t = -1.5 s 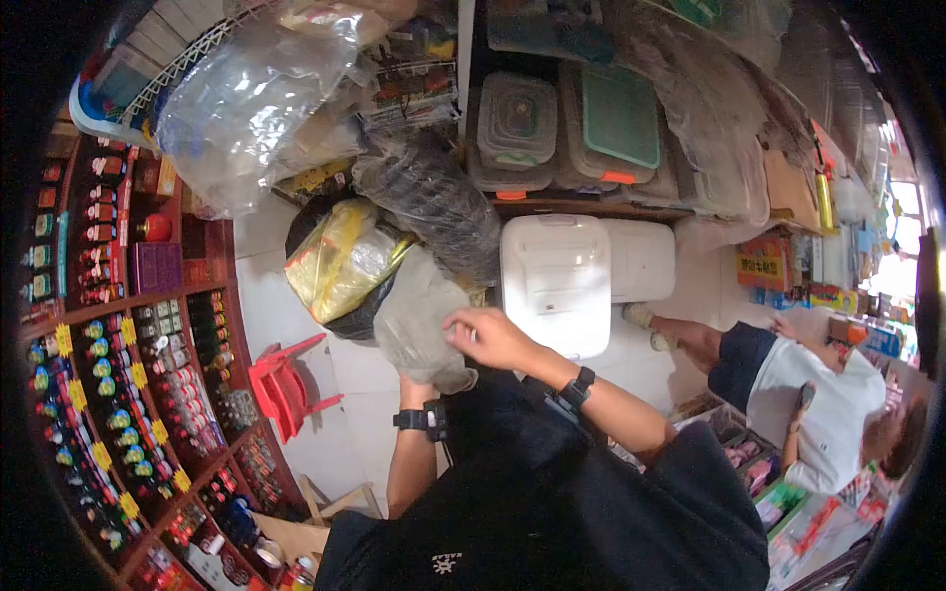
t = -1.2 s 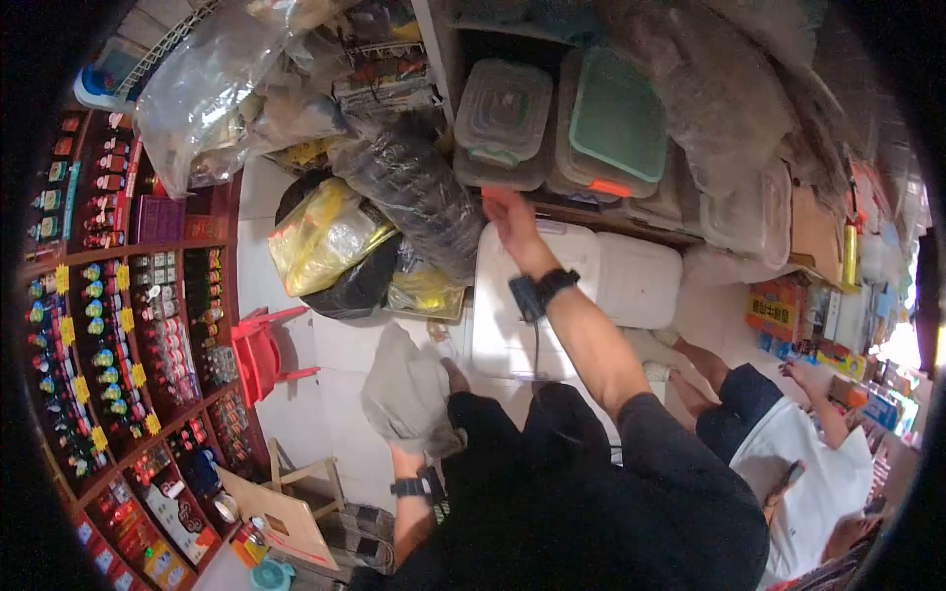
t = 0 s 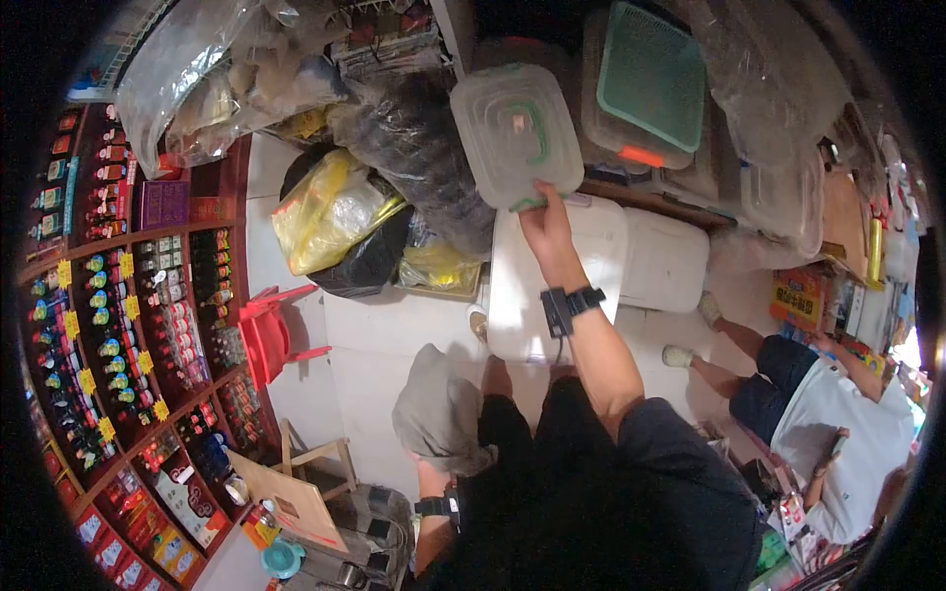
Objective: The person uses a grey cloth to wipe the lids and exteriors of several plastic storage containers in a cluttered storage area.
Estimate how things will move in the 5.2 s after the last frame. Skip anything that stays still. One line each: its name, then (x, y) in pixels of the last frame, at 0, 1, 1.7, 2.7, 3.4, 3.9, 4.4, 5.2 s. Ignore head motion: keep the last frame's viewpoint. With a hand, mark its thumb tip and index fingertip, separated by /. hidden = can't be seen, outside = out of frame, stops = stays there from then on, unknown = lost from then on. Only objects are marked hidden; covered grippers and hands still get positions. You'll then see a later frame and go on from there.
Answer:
grey cloth: (439, 409) (466, 391) (466, 370) (439, 363) (521, 305) (542, 273) (547, 281) (543, 283)
small clear container with green handle: (516, 136) (540, 298) (536, 296) (536, 296) (538, 290) (540, 289) (537, 286) (534, 284)
left hand: (434, 431)/(413, 417) (445, 418)/(445, 405) (430, 378)/(445, 362) (456, 356)/(439, 339) (515, 325)/(520, 298) (542, 290)/(547, 264) (555, 304)/(561, 273) (531, 296)/(544, 267)
right hand: (540, 180)/(538, 173) (561, 326)/(557, 321) (477, 379)/(482, 369) (574, 311)/(590, 292) (569, 297)/(581, 283) stops

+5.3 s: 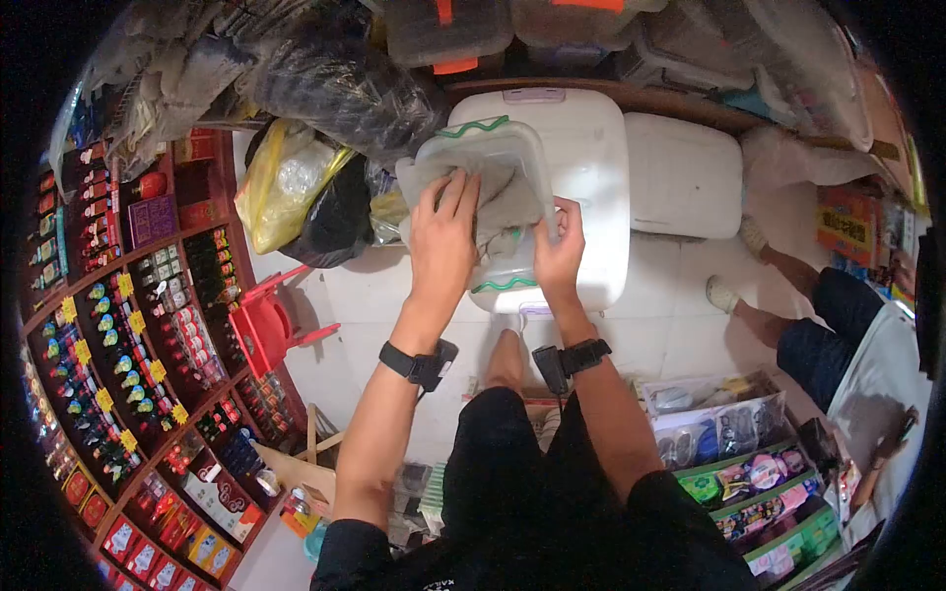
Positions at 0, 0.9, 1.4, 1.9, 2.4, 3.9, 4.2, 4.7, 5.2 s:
grey cloth: (476, 195) (451, 220) (463, 221) (453, 278) (453, 229) (440, 235) (470, 282) (464, 244) (484, 266)
small clear container with green handle: (485, 204) (486, 206) (484, 202) (488, 200) (483, 203) (509, 215) (511, 211) (515, 210) (523, 200)
left hand: (462, 221)/(473, 177) (430, 231)/(444, 181) (439, 231)/(447, 190) (413, 289)/(432, 242) (428, 253)/(437, 205) (457, 259)/(464, 222) (484, 311)/(488, 276) (470, 261)/(472, 217) (486, 307)/(485, 261)
right hand: (536, 214)/(549, 201) (533, 216)/(548, 203) (531, 211)/(546, 200) (533, 212)/(551, 198) (531, 210)/(546, 199) (488, 200)/(496, 168) (491, 201)/(498, 163) (496, 199)/(508, 162) (509, 185)/(529, 155)

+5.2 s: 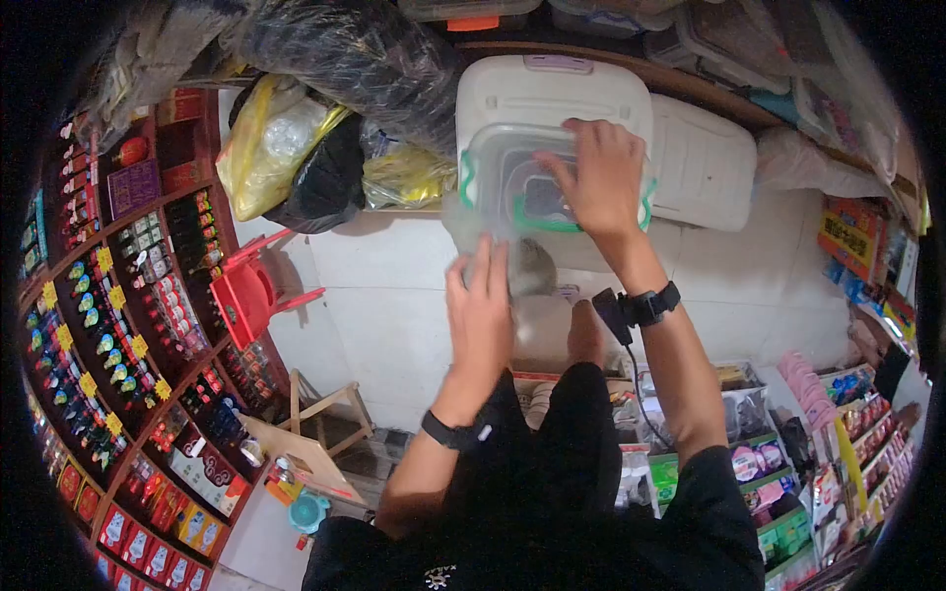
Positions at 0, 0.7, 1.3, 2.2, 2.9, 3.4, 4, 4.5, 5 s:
grey cloth: (500, 251) (530, 277) (491, 277) (497, 265) (510, 254) (505, 257) (552, 324) (477, 233) (500, 300)
small clear container with green handle: (550, 182) (548, 208) (539, 199) (537, 195) (536, 186) (530, 176) (551, 183) (539, 194) (543, 195)
left hand: (498, 296)/(502, 247) (527, 316)/(535, 274) (485, 322)/(512, 286) (472, 293)/(496, 239) (487, 291)/(490, 243) (489, 292)/(500, 245) (542, 369)/(555, 345) (491, 290)/(506, 247) (510, 345)/(529, 328)
right hand: (536, 164)/(561, 132) (581, 170)/(614, 200) (592, 176)/(597, 207) (584, 176)/(599, 215) (584, 190)/(583, 224) (579, 186)/(593, 201) (622, 172)/(613, 179) (621, 198)/(598, 207) (621, 211)/(594, 221)

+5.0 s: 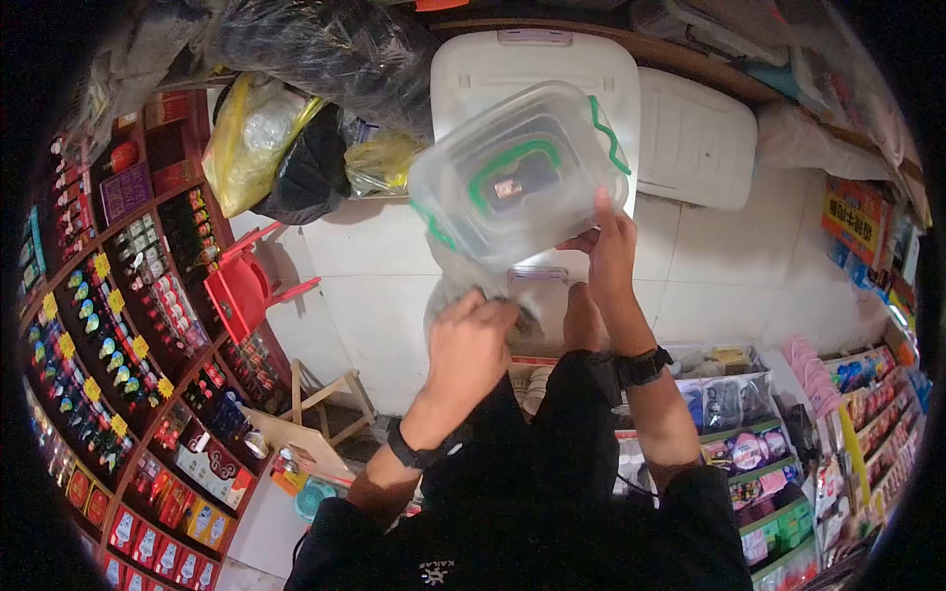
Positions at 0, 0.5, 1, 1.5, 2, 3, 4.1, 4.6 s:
grey cloth: (473, 288) (462, 235) (481, 235) (488, 189) (480, 194) (471, 277) (448, 166) (421, 229)
small clear container with green handle: (517, 174) (512, 167) (513, 160) (520, 161) (519, 160) (519, 184) (531, 214) (531, 214)
left hand: (485, 335)/(505, 317) (469, 303)/(462, 239) (536, 271)/(533, 214) (459, 206)/(446, 145) (513, 212)/(540, 164) (480, 332)/(505, 305) (453, 146)/(468, 104) (441, 243)/(448, 196)
right hand: (602, 189)/(575, 200) (592, 192)/(567, 201) (591, 192)/(568, 194) (589, 196)/(570, 195) (591, 193)/(570, 191) (598, 182)/(581, 178) (614, 166)/(593, 163) (613, 162)/(594, 164)

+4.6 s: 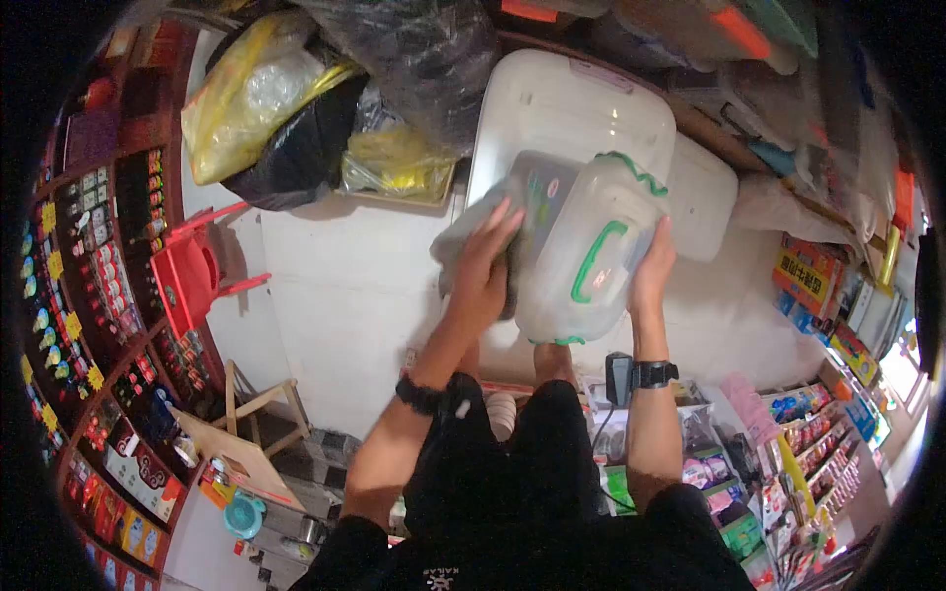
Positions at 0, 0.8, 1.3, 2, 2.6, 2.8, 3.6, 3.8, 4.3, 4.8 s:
grey cloth: (476, 244) (487, 241) (477, 201) (475, 223) (492, 137) (508, 173) (508, 212) (506, 237) (504, 226) (542, 269)
small clear container with green handle: (585, 248) (600, 222) (604, 196) (574, 163) (608, 160) (614, 160) (607, 162) (610, 176) (617, 190) (626, 165)
left hand: (492, 262)/(520, 214) (490, 284)/(512, 231) (511, 248)/(499, 182) (498, 247)/(493, 194) (530, 159)/(531, 99) (556, 234)/(576, 186) (517, 235)/(504, 180) (521, 250)/(500, 200) (531, 256)/(536, 212) (525, 293)/(530, 257)
right hand: (669, 216)/(639, 211) (685, 202)/(648, 189) (676, 203)/(647, 180) (578, 278)/(546, 294) (658, 146)/(657, 151) (681, 153)/(670, 162) (673, 166)/(659, 173) (675, 206)/(658, 197) (652, 231)/(624, 212) (666, 212)/(665, 206)

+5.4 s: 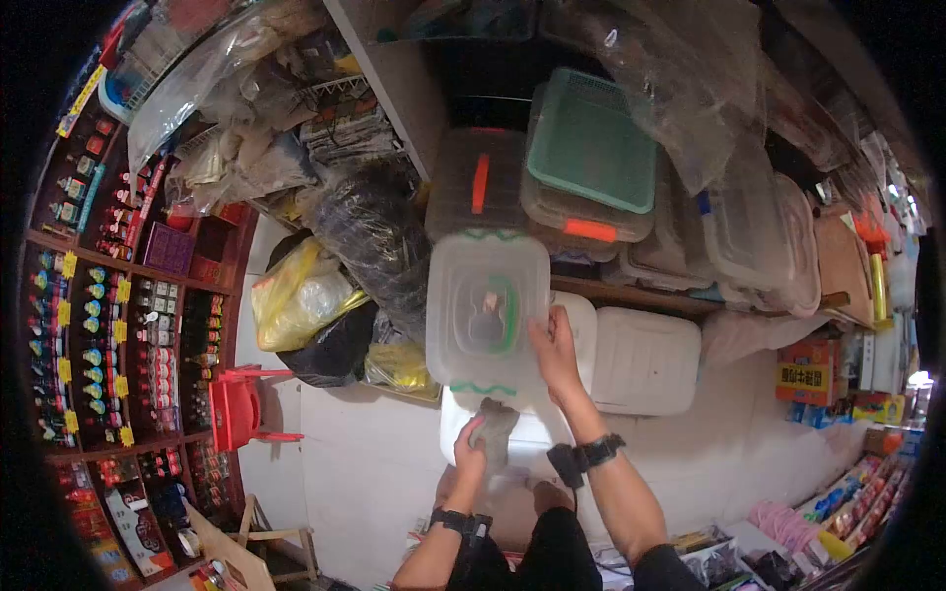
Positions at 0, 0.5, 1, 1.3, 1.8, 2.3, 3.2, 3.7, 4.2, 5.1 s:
grey cloth: (495, 428) (474, 430) (458, 419) (460, 420) (470, 429) (473, 428) (481, 431) (482, 433) (478, 436) (497, 446)
small clear container with green handle: (488, 313) (460, 185) (444, 171) (482, 153) (478, 198) stops
green plastic basket: (591, 140) (591, 140) (591, 140) (591, 140) (591, 140) (597, 139) (472, 148) stops
large clear container with orange handle: (585, 177) (585, 177) (585, 177) (585, 177) (585, 177) (585, 177) (585, 177) (594, 178) (586, 213) (564, 344)
left hand: (482, 439)/(481, 418) (458, 439)/(467, 415) (441, 427)/(450, 405) (446, 426)/(452, 403) (461, 436)/(445, 411) (464, 440)/(452, 420) (479, 441)/(468, 432) (480, 446)/(469, 435) (476, 446)/(466, 434) (492, 434)/(481, 419)
right hand: (529, 318)/(535, 315) (488, 181)/(497, 186) (414, 220)/(410, 176) (465, 201)/(439, 168) (464, 236)/(454, 205) (592, 207)/(586, 174) (576, 242)/(579, 209) (596, 247)/(588, 221) (584, 294)/(577, 273) (544, 444)/(543, 427)

